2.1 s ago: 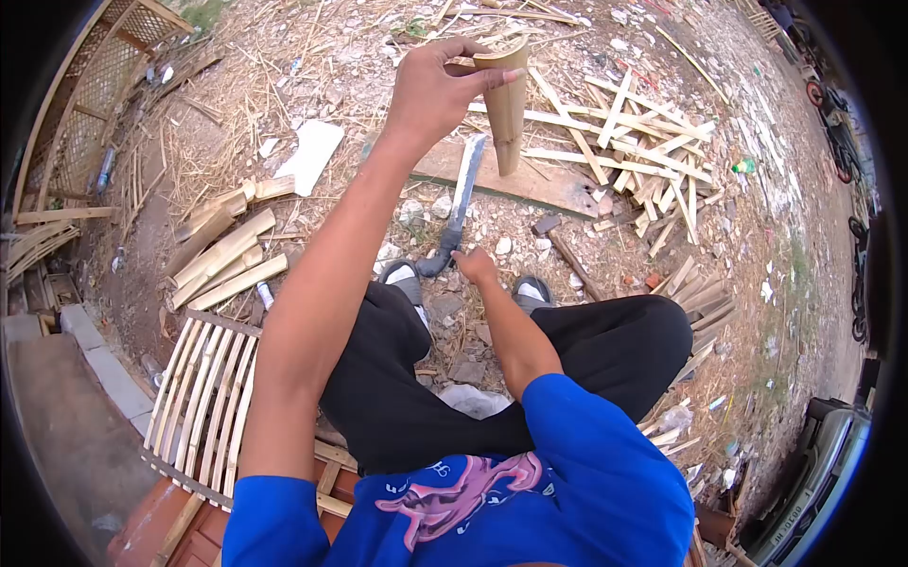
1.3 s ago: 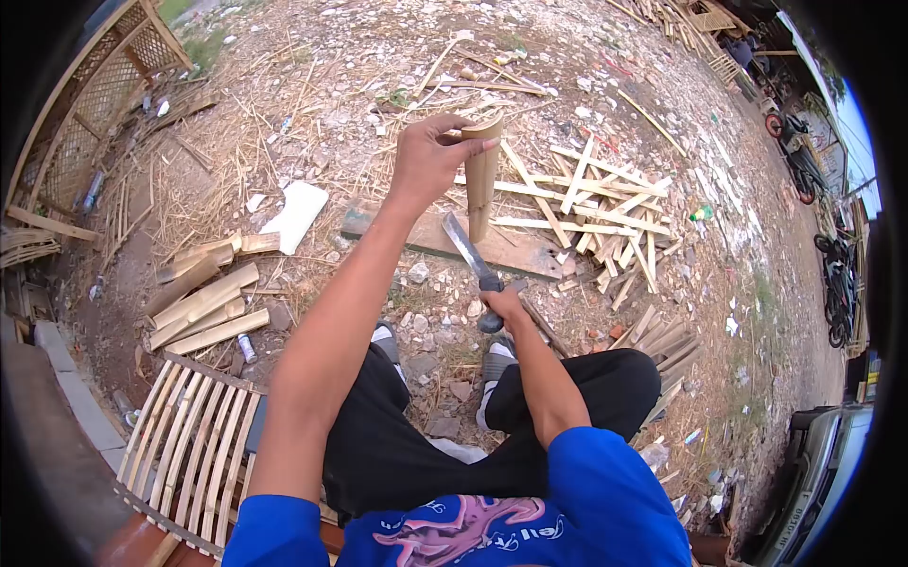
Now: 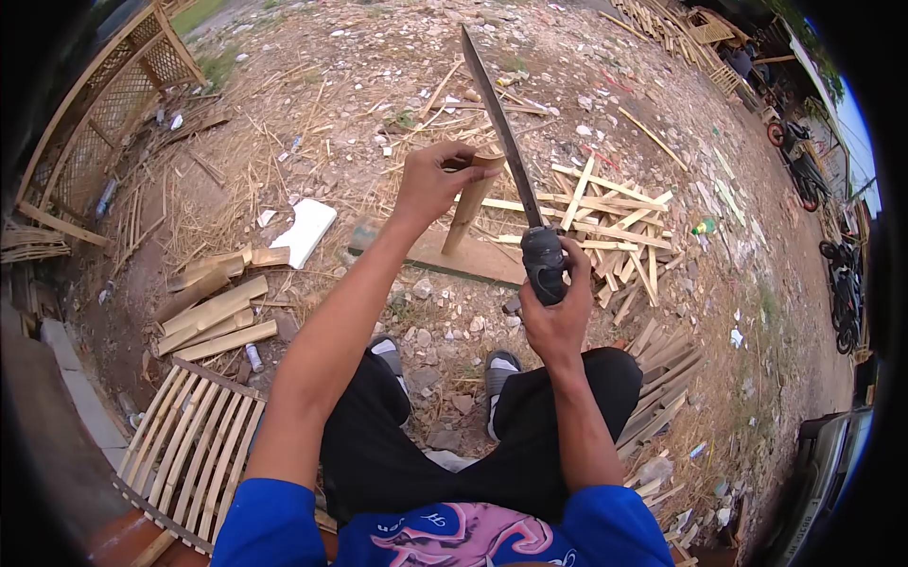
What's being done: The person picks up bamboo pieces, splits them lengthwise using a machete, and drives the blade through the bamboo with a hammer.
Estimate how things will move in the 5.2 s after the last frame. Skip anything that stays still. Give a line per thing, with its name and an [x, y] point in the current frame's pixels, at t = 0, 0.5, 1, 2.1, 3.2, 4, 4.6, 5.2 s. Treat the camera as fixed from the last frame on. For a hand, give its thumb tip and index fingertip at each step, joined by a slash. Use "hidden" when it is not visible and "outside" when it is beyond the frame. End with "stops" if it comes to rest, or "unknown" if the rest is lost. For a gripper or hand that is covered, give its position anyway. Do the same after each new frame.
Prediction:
machete with black handle: [524, 184] [525, 195] [525, 193] [526, 196] [537, 189] [534, 191] [527, 192] [551, 198]
bamboo section, split lengthwise: [470, 201] [477, 204] [479, 205] [484, 209] [497, 208] [491, 205] [495, 209] [516, 210]
left hand: [487, 173]/[476, 156] [494, 173]/[484, 159] [493, 174]/[484, 159] [509, 192]/[498, 179] [508, 196]/[498, 184] [509, 199]/[494, 189] [503, 220]/[495, 204] [499, 229]/[479, 183]
right hand: [528, 281]/[558, 239] [530, 292]/[561, 249] [533, 288]/[564, 246] [507, 282]/[545, 246] [523, 280]/[553, 245] [510, 284]/[535, 257] [505, 281]/[523, 259] [519, 274]/[535, 260]

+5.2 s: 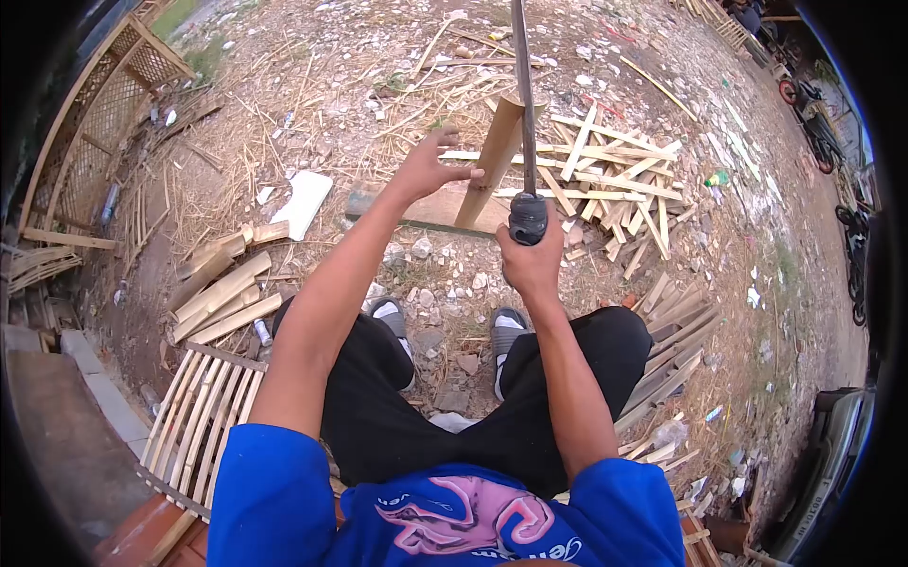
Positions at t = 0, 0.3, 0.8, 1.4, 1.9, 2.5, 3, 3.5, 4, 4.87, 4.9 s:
machete with black handle: [528, 142] [512, 141] [492, 154] [512, 145] [532, 151] [494, 162] [495, 164] [492, 172] [497, 171] [489, 173] [488, 174]
bamboo section, split lengthwise: [495, 159] [488, 153] [476, 153] [496, 152] [511, 104] [478, 156] [479, 153] [480, 160] [479, 156] [468, 146] [466, 147]
left hand: [480, 180]/[458, 134] [496, 158]/[490, 144] [476, 176]/[462, 142] [461, 198]/[448, 144] [499, 177]/[487, 134] [488, 171]/[477, 148] [489, 160]/[477, 151] [493, 171]/[480, 162] [478, 178]/[469, 168] [480, 173]/[468, 156] [479, 173]/[467, 159]
right hand: [499, 225]/[515, 209] [494, 231]/[516, 206] [482, 238]/[497, 216] [493, 230]/[509, 209] [495, 226]/[515, 203] [484, 241]/[499, 221] [483, 231]/[502, 211] [485, 235]/[502, 211] [483, 234]/[497, 216] [482, 242]/[488, 225] [482, 242]/[489, 225]

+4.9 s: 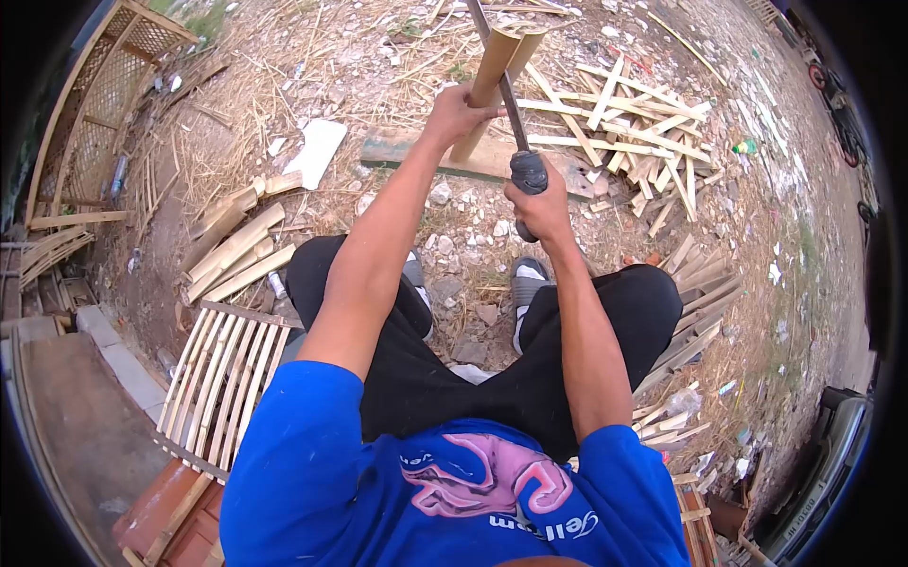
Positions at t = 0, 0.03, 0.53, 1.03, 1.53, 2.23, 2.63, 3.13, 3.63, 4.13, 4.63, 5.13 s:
machete with black handle: [514, 113] [512, 114] [516, 118] [503, 121] [490, 117] [538, 124] [522, 112] [522, 133] [511, 106] [517, 107] [527, 103] [513, 126]
bamboo section, split lengthwise: [491, 85] [488, 86] [487, 83] [479, 91] [467, 87] [525, 98] [496, 70] [511, 96] [490, 55] [496, 71] [499, 79] [502, 87]
left hand: [504, 115]/[490, 97] [502, 114]/[490, 100] [496, 113]/[481, 101] [491, 113]/[479, 106] [484, 110]/[470, 103] [499, 154]/[485, 116] [497, 115]/[481, 108] [491, 154]/[469, 119] [481, 125]/[471, 112] [498, 133]/[481, 128] [503, 123]/[487, 116] [487, 166]/[460, 134]
right hand: [505, 186]/[513, 169] [506, 186]/[513, 169] [507, 177]/[520, 157] [489, 174]/[509, 156] [484, 168]/[502, 150] [515, 173]/[528, 166] [505, 168]/[521, 154] [504, 184]/[519, 173] [502, 171]/[513, 160] [500, 162]/[514, 154] [506, 156]/[520, 149] [501, 181]/[514, 171]

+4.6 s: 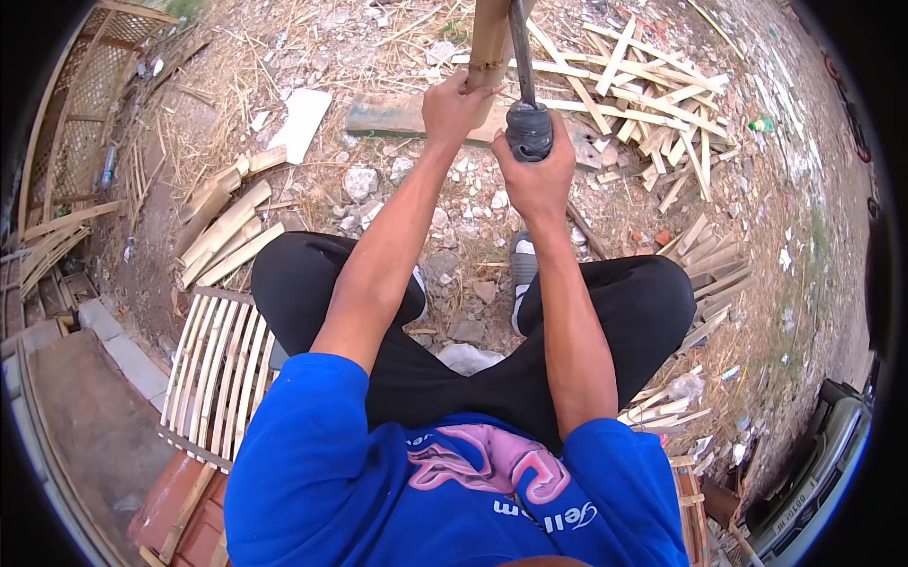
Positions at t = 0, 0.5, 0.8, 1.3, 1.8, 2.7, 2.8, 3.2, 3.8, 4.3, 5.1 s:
machete with black handle: [524, 68] [509, 94] [509, 71] [529, 99] [580, 34] [530, 95] [538, 92] [574, 31] outside [528, 76] [503, 124]
bamboo section, split lengthwise: [491, 40] [494, 48] [487, 25] [521, 55] outside [532, 44] [542, 43] outside outside [533, 14] [507, 29]
left hand: [498, 89]/[480, 81] [481, 136]/[451, 101] [486, 96]/[475, 88] [462, 170]/[428, 126] [515, 82]/[478, 31] [418, 145]/[413, 130] [423, 142]/[418, 128] [426, 145]/[425, 136] [433, 149]/[433, 142] [434, 142]/[434, 135] [430, 96]/[415, 87]
right hand: [498, 133]/[516, 124] [494, 158]/[510, 147] [497, 150]/[513, 132] [509, 159]/[524, 150] [522, 115]/[543, 105] [509, 148]/[521, 139] [514, 152]/[525, 143] [512, 106]/[530, 100] [532, 73]/[546, 74] [514, 131]/[526, 125] [501, 180]/[510, 181]

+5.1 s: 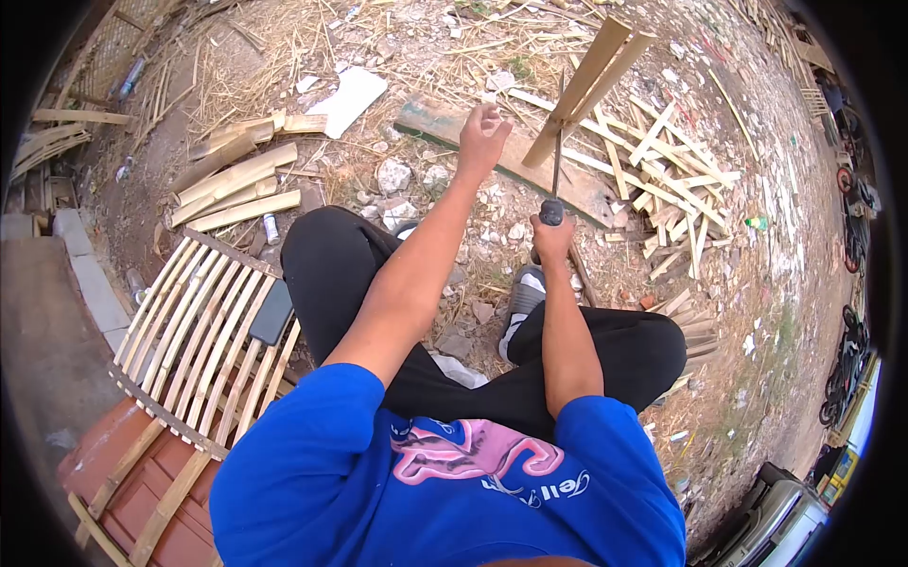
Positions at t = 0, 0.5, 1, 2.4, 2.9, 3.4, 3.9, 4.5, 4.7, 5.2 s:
machete with black handle: [556, 167] [556, 176] [541, 176] [513, 165] [507, 162] [504, 208] [491, 184] stops
bamboo section, split lengthwise: [586, 88] [586, 94] [551, 90] [533, 70] [513, 80] [502, 86] [476, 40] [538, 124] [551, 131] [517, 134]
left hand: [511, 122]/[497, 108] [637, 71]/[623, 54] [584, 46]/[573, 39] [572, 47]/[553, 6] [556, 29]/[553, 23] [532, 14]/[520, 12] outside [577, 10]/[563, 7] [593, 14]/[585, 11] [554, 10]/outside
right hand: [536, 215]/[543, 218] [540, 224]/[549, 218] [531, 212]/[549, 207] [508, 210]/[519, 206] [509, 204]/[525, 197] [505, 241]/[521, 237] [501, 170]/[553, 131] [507, 177]/[508, 146] [524, 180]/[513, 144] [491, 180]/[485, 160]

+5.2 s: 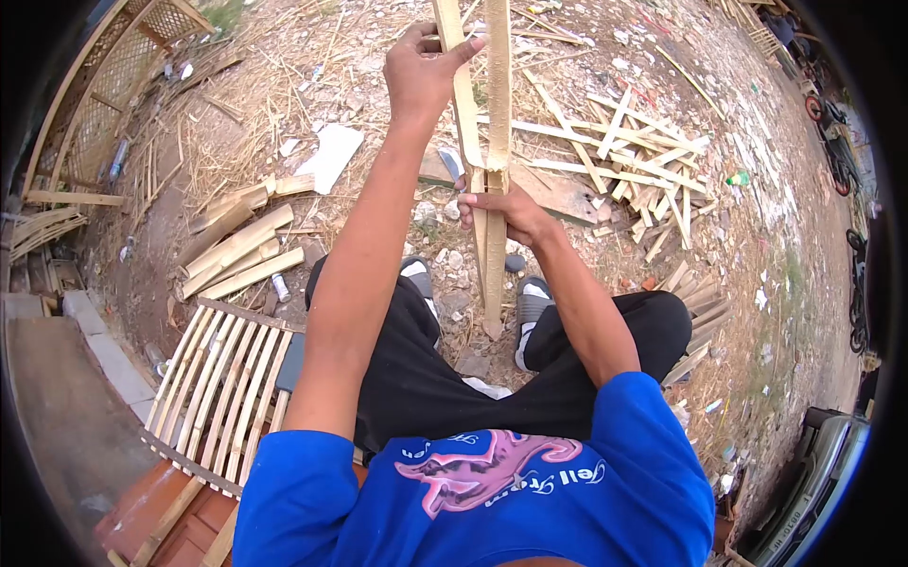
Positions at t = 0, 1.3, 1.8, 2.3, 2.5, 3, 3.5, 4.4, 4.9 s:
bamboo section, split lengthwise: [485, 156] [646, 165] stops
wide bamboo slat: [251, 275] [251, 275] [251, 275] [251, 275] [251, 275] [251, 275] [236, 257] [494, 92] [499, 121]
left hand: [481, 42]/[442, 35] [483, 46]/[472, 36] [419, 76]/[407, 61] [330, 129]/[324, 120] [312, 247]/[300, 236] [313, 255]/[295, 257] [270, 242]/[260, 239] outside [227, 42]/[257, 16]
right hand: [466, 199]/[458, 184] [626, 194]/[628, 169] [569, 245]/[565, 204] [582, 241]/[573, 203] [593, 248]/[583, 204] [575, 251]/[564, 212] [575, 250]/[563, 204] [581, 225]/[579, 194] [580, 227]/[584, 197]

